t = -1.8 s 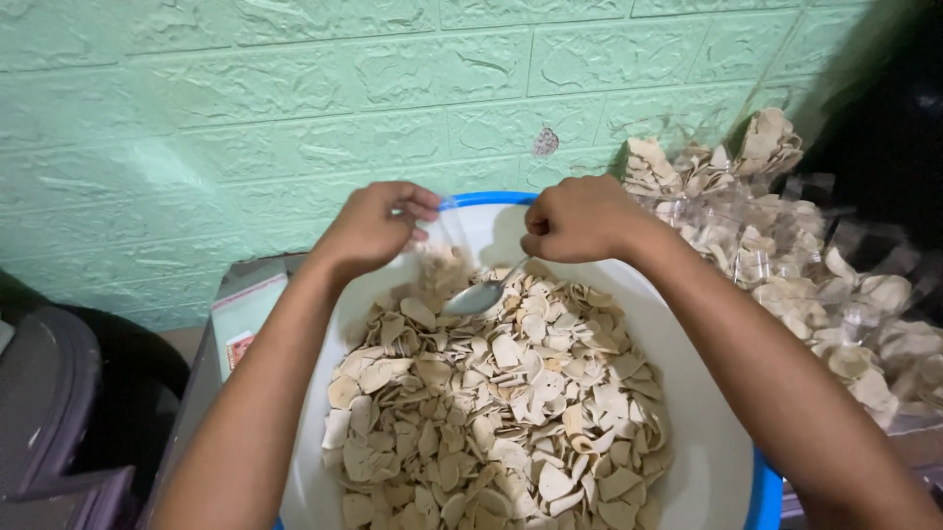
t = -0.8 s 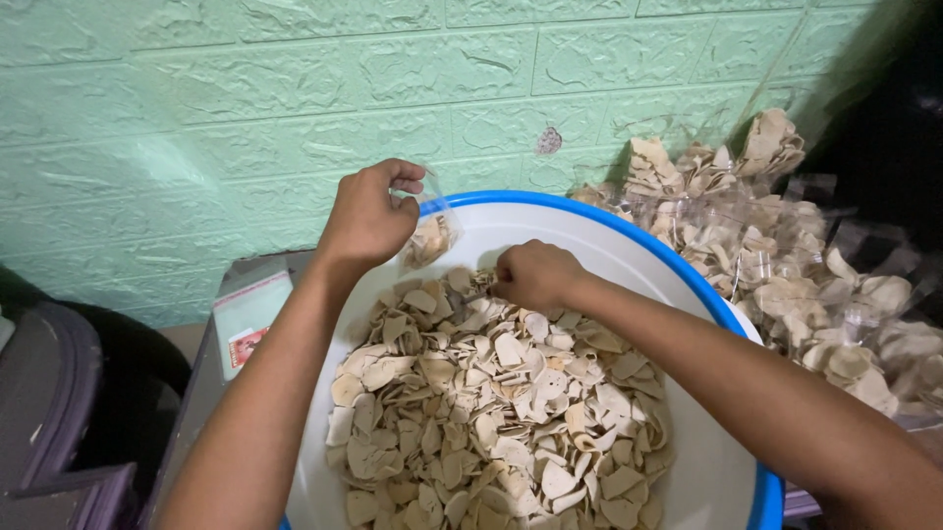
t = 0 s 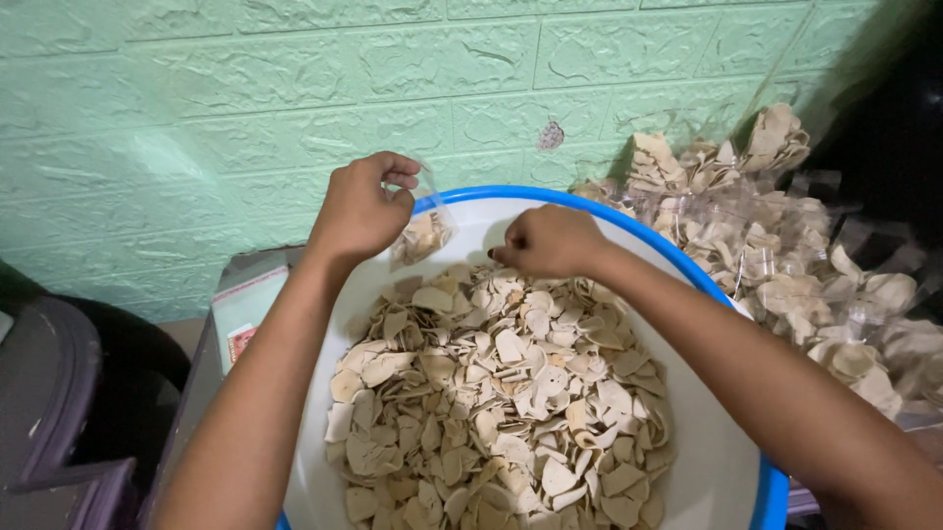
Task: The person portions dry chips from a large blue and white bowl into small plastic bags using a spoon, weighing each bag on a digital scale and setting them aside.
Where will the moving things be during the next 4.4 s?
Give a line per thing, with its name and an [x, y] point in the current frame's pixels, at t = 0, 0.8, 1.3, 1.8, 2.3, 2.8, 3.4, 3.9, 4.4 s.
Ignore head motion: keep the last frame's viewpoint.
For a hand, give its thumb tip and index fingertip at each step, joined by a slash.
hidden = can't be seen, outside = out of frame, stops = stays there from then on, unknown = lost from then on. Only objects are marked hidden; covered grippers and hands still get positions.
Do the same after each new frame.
metal spoon: [479, 275] [448, 247] [431, 179] [437, 151] [506, 86] [451, 205] [553, 162] [735, 293] [685, 340]
small clear plastic bag of chips: [421, 227] [459, 253] [477, 248] [470, 210] [454, 180] [457, 189] [584, 183] [749, 314] [692, 371]
left hand: [399, 192]/[413, 173] [410, 216]/[447, 210] [443, 187]/[454, 162] [482, 251]/[465, 204] [479, 222]/[462, 172] [494, 243]/[477, 172] [414, 220]/[399, 174] [396, 267]/[373, 219] [392, 301]/[365, 241]
right hand: [500, 256]/[520, 269] [488, 206]/[522, 235] [477, 230]/[478, 221] [493, 180]/[487, 159] [527, 134]/[520, 145] [477, 219]/[466, 186] [642, 154]/[620, 142] [787, 301]/[769, 291] [708, 354]/[701, 335]

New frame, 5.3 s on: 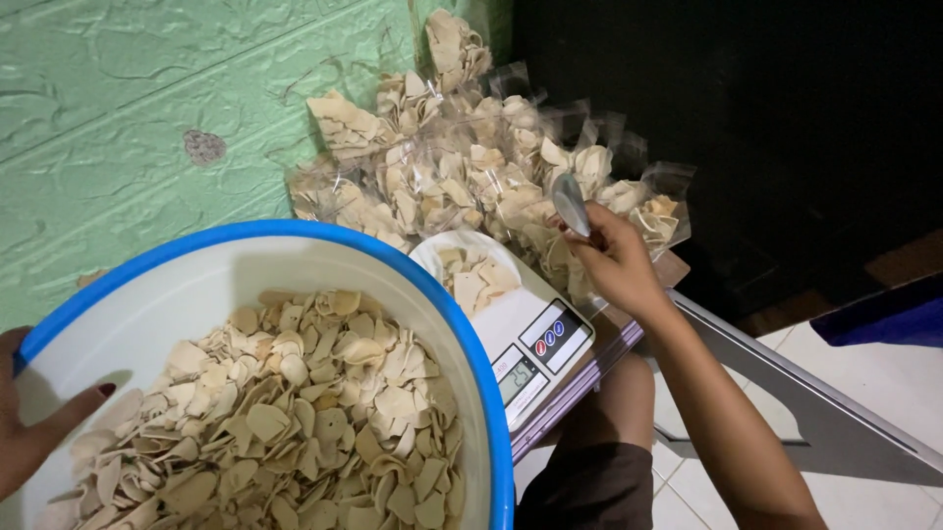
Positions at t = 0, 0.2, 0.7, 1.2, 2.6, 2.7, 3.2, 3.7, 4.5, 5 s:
metal spoon: [573, 213] [573, 214] [471, 195] [469, 133] [330, 303] [333, 315] [291, 336] [245, 348] [162, 193] [29, 122]
small clear plastic bag of chips: [474, 277] [474, 277] [480, 263] [487, 214] [13, 272] [28, 267] [38, 265] [32, 257] [106, 289] [121, 280]
left hand: [105, 387]/[34, 330] [105, 385]/[30, 324] [116, 368]/[45, 317] [117, 344]/[32, 286] [68, 276]/[36, 243] [61, 270]/[6, 227] [85, 288]/[19, 227] [85, 283]/[8, 231] [165, 347]/[85, 247] [173, 331]/[94, 241]
right hand: [571, 240]/[557, 231] [569, 241]/[553, 225] [483, 229]/[490, 215] [494, 183]/[489, 172] [342, 270]/[362, 259] [346, 285]/[369, 279] [323, 323]/[326, 308] [297, 330]/[300, 322] [235, 167]/[244, 163] [178, 135]/[159, 118]

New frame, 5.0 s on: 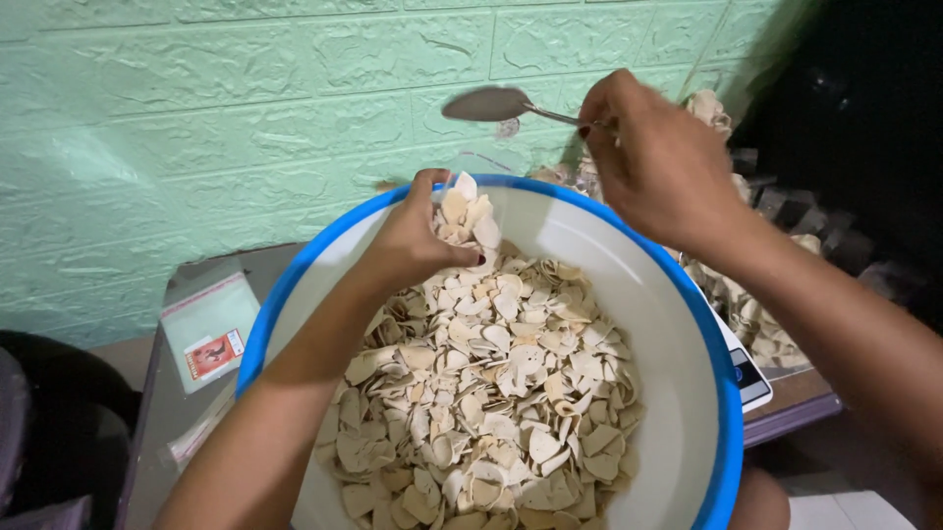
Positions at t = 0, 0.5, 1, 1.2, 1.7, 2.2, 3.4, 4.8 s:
metal spoon: [519, 107] [454, 191] [591, 118] [681, 119] [637, 245] [636, 223] [614, 246] [721, 128]
small clear plastic bag of chips: [467, 216] [482, 221] [655, 170] [725, 185] [657, 301] [655, 304] [631, 304] [699, 153]
left hand: [482, 262]/[453, 187] [527, 271]/[474, 204] [436, 261]/[415, 191] [387, 262]/[358, 194] [352, 279]/[323, 193] [355, 280]/[328, 194] [353, 281]/[325, 193] [352, 287]/[325, 204]
right hand: [594, 141]/[587, 128] [503, 234]/[499, 209] [669, 143]/[654, 136] [740, 154]/[738, 163] [667, 276]/[659, 278] [660, 259]/[652, 254] [625, 283]/[631, 295] [728, 141]/[734, 150]

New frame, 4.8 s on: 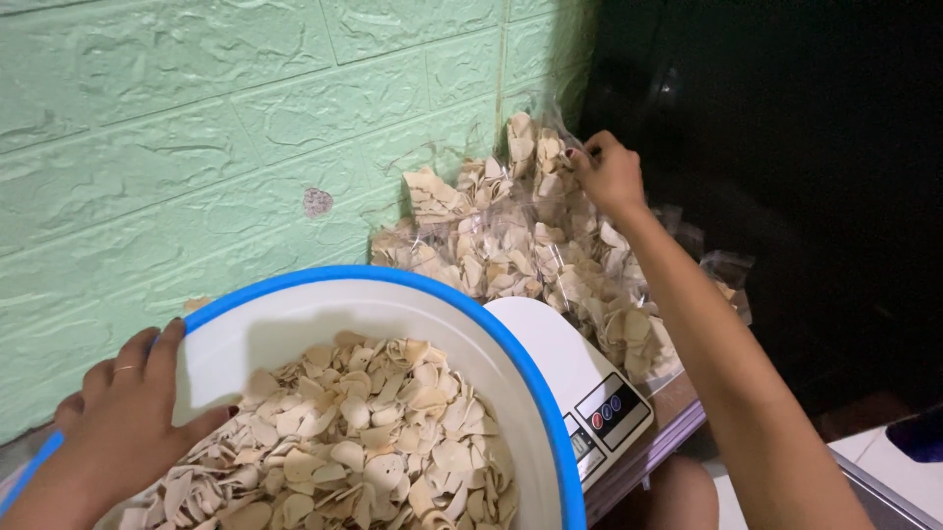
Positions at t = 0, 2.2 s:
metal spoon: [567, 140] [219, 308]
small clear plastic bag of chips: [553, 169] [537, 190]
left hand: [226, 408]/[171, 325] outside
right hand: [577, 151]/[585, 157] [264, 293]/[297, 292]

